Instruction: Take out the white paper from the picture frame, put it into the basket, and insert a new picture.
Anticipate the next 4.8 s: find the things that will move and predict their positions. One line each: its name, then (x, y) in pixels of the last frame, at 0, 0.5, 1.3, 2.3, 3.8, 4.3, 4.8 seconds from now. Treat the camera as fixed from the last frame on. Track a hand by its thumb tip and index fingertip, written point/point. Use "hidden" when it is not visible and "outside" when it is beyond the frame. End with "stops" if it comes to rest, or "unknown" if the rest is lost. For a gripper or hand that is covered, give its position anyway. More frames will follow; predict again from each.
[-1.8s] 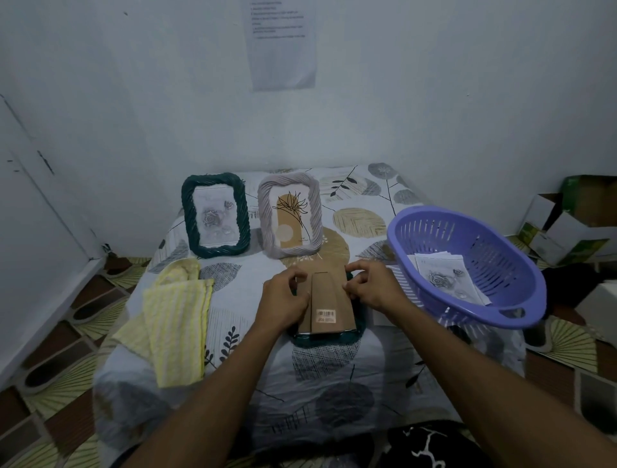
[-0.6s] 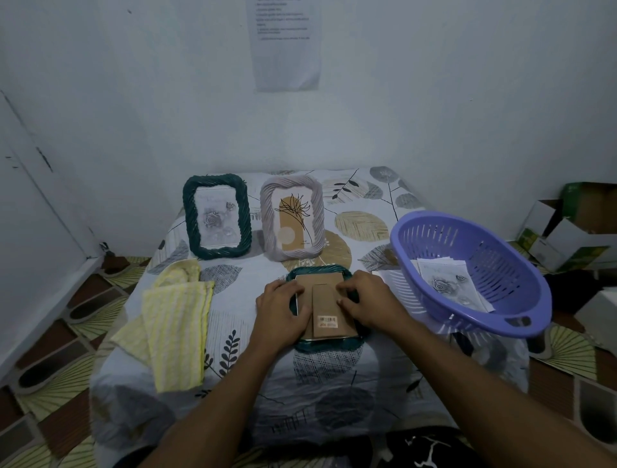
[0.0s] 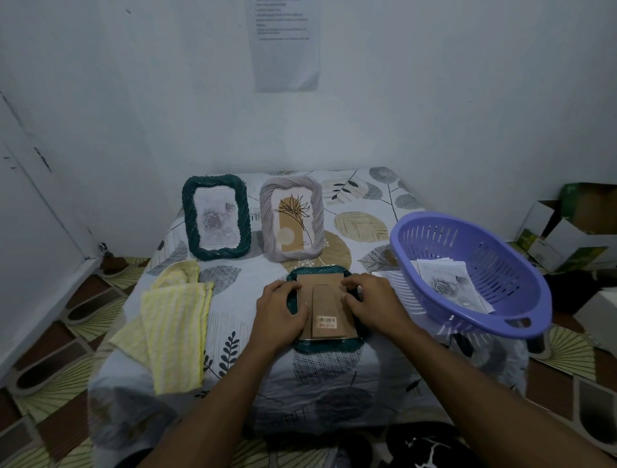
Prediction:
left hand: (305, 301)/(300, 282) (308, 304)/(303, 290) (306, 298)/(301, 274) (302, 345)/(295, 323) (303, 345)/(306, 321) (304, 347)/(302, 316) (302, 340)/(296, 323)
right hand: (342, 293)/(342, 280) (341, 295)/(341, 291) (342, 294)/(342, 289) (353, 336)/(357, 327) (352, 336)/(352, 326) (353, 337)/(350, 322) (351, 334)/(348, 313)

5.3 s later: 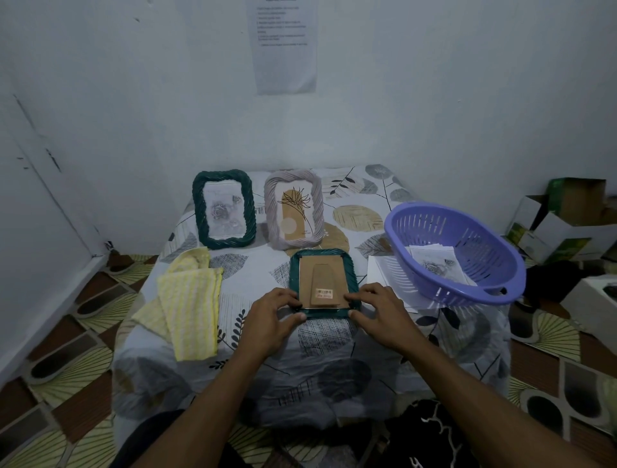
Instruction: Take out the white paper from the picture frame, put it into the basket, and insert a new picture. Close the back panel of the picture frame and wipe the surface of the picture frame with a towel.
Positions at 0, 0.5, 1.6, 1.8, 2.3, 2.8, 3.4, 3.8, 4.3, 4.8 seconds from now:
green picture frame with sitting cat picture: (323, 283) (323, 283) (308, 257) (309, 264) (302, 274) (301, 277) (313, 269) (315, 268) (317, 273) (315, 281)
yellow towel: (185, 304) (185, 304) (185, 304) (185, 304) (181, 301) (195, 301) (252, 279) (257, 274) (261, 278) (264, 272)
left hand: (305, 313)/(300, 303) (306, 313)/(300, 304) (291, 250)/(308, 247) (282, 265)/(296, 259) (216, 282)/(198, 273) (217, 260)/(224, 253) (315, 289)/(320, 258) (313, 276)/(317, 246) (318, 284)/(325, 255) (310, 269)/(320, 246)
right hand: (349, 309)/(345, 293) (350, 310)/(352, 305) (342, 250)/(342, 246) (337, 255)/(331, 247) (327, 254)/(319, 249) (323, 256)/(316, 247) (338, 246)/(329, 246) (342, 243)/(331, 240) (342, 248)/(330, 242) (339, 255)/(326, 250)

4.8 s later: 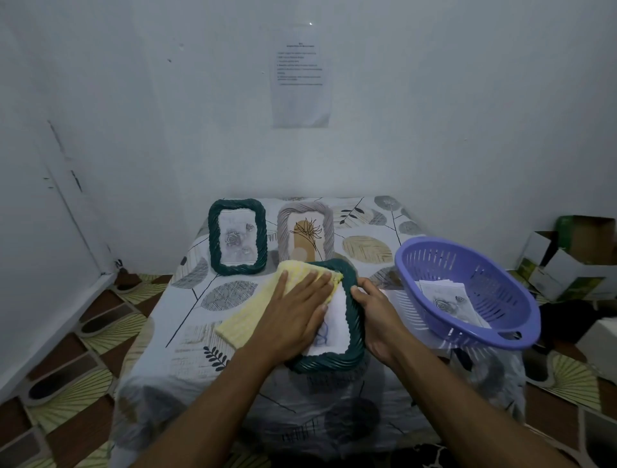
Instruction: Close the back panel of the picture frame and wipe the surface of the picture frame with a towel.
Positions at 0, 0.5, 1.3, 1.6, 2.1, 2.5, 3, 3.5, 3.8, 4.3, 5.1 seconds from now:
green picture frame with sitting cat picture: (325, 315) (329, 305) (337, 290) (341, 287) (332, 294) (329, 296) (326, 308) (336, 304) (330, 296) (335, 299) (320, 289)
yellow towel: (277, 305) (272, 309) (274, 329) (275, 333) (281, 334) (280, 336) (288, 327) (278, 340) (278, 337) (255, 331) (214, 319)
left hand: (322, 303)/(332, 279) (315, 310)/(320, 282) (312, 314)/(320, 292) (313, 324)/(325, 302) (322, 334)/(336, 316) (320, 331)/(333, 311) (331, 304)/(343, 289) (308, 324)/(319, 307) (309, 326)/(320, 300) (277, 320)/(273, 298) (295, 275)/(304, 269)
right hand: (351, 290)/(337, 283) (357, 279)/(346, 276) (366, 271)/(357, 266) (370, 268)/(360, 263) (360, 272)/(349, 269) (357, 273)/(346, 271) (355, 285)/(341, 278) (365, 283)/(354, 279) (360, 275)/(349, 272) (364, 277)/(355, 272) (352, 269)/(341, 266)

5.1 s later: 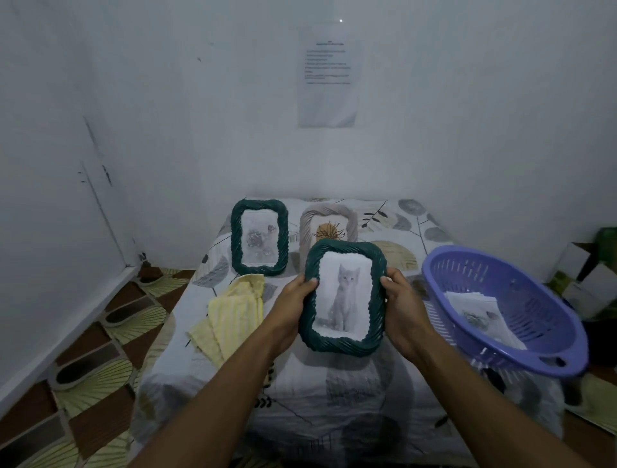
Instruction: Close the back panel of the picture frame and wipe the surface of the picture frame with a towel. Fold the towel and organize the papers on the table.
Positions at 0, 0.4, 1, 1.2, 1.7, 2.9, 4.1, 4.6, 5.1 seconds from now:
green picture frame with sitting cat picture: (343, 297) (378, 253) (397, 218) (393, 226) (392, 234) (393, 234) (399, 243) stops
yellow towel: (230, 318) (230, 318) (230, 318) (230, 318) (230, 318) (230, 318) (230, 324) (304, 316) (331, 308)
left hand: (318, 281)/(327, 275) (334, 260)/(349, 252) (338, 310)/(333, 291) (339, 309)/(333, 291) (339, 310)/(333, 291) (339, 308)/(326, 293) (244, 323)/(249, 318) (298, 286)/(299, 288) (336, 341)/(330, 329)
right hand: (378, 278)/(367, 274) (400, 224)/(383, 229) (423, 199)/(418, 205) (415, 206)/(411, 210) (417, 211)/(408, 219) (404, 211)/(411, 204) (343, 330)/(341, 314) (307, 348)/(317, 356) (366, 308)/(366, 319)

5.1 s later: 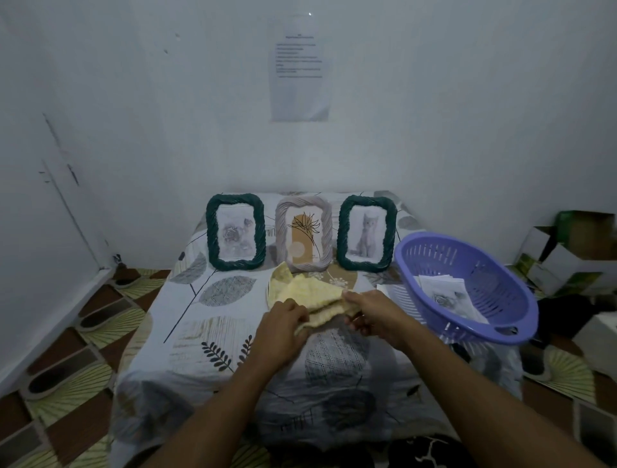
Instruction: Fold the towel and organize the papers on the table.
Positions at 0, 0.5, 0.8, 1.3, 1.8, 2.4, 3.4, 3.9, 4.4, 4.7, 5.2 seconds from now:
yellow towel: (307, 295) (315, 271) (318, 257) (326, 265) (320, 271) (330, 270) (300, 282) (308, 240) (305, 313) (304, 304) (303, 310)
left hand: (313, 327)/(307, 317) (264, 262)/(265, 270) (251, 249)/(256, 245) (255, 241)/(250, 226) (253, 228)/(254, 234) (270, 230)/(271, 235) (305, 244)/(298, 242) (282, 213)/(283, 214) (280, 294)/(277, 302) (288, 294)/(275, 280) (288, 305)/(286, 292)
right hand: (341, 294)/(341, 304) (351, 246)/(347, 251) (359, 216)/(361, 219) (380, 212)/(380, 218) (379, 216)/(382, 228) (376, 216)/(380, 229) (326, 262)/(324, 246) (336, 210)/(332, 212) (326, 322)/(326, 316) (326, 297)/(327, 298) (328, 306)/(336, 306)

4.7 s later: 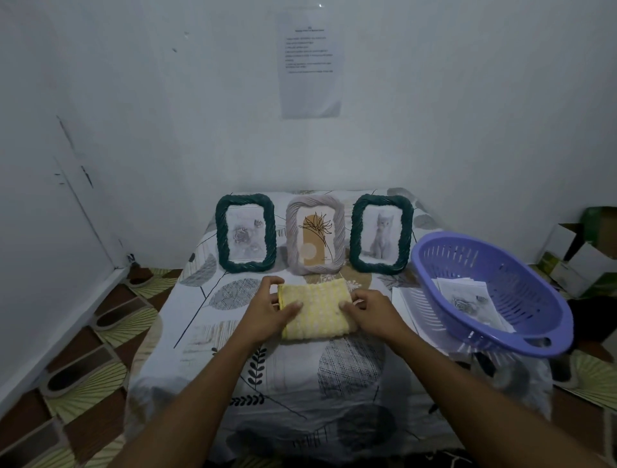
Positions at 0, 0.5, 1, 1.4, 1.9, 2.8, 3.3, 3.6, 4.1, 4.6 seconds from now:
yellow towel: (316, 310) (316, 315) (294, 309) (229, 314) (213, 312) (202, 317) stops
purple plastic basket: (491, 294) (491, 294) (491, 294) (491, 294) (491, 294) (491, 294) (477, 291) (494, 290) (492, 291) (460, 285)
stack of white papers: (419, 317) (419, 317) (419, 317) (419, 317) (419, 317) (419, 317) (419, 317) (437, 317) (429, 303) (374, 287)
left hand: (300, 299)/(286, 283) (300, 309)/(297, 296) (296, 289)/(301, 274) (223, 292)/(223, 284) (210, 307)/(209, 289) (287, 311)/(288, 300) (415, 319)/(387, 312) (438, 322)/(397, 304) (420, 309)/(405, 287) (362, 293)/(362, 270)
right hand: (340, 301)/(341, 303) (342, 310)/(350, 311) (306, 280)/(302, 265) (245, 289)/(258, 276) (225, 311)/(229, 303) (335, 286)/(331, 274) (455, 317)/(462, 315) (495, 306)/(496, 304) (488, 316)/(495, 316) (444, 312)/(447, 305)

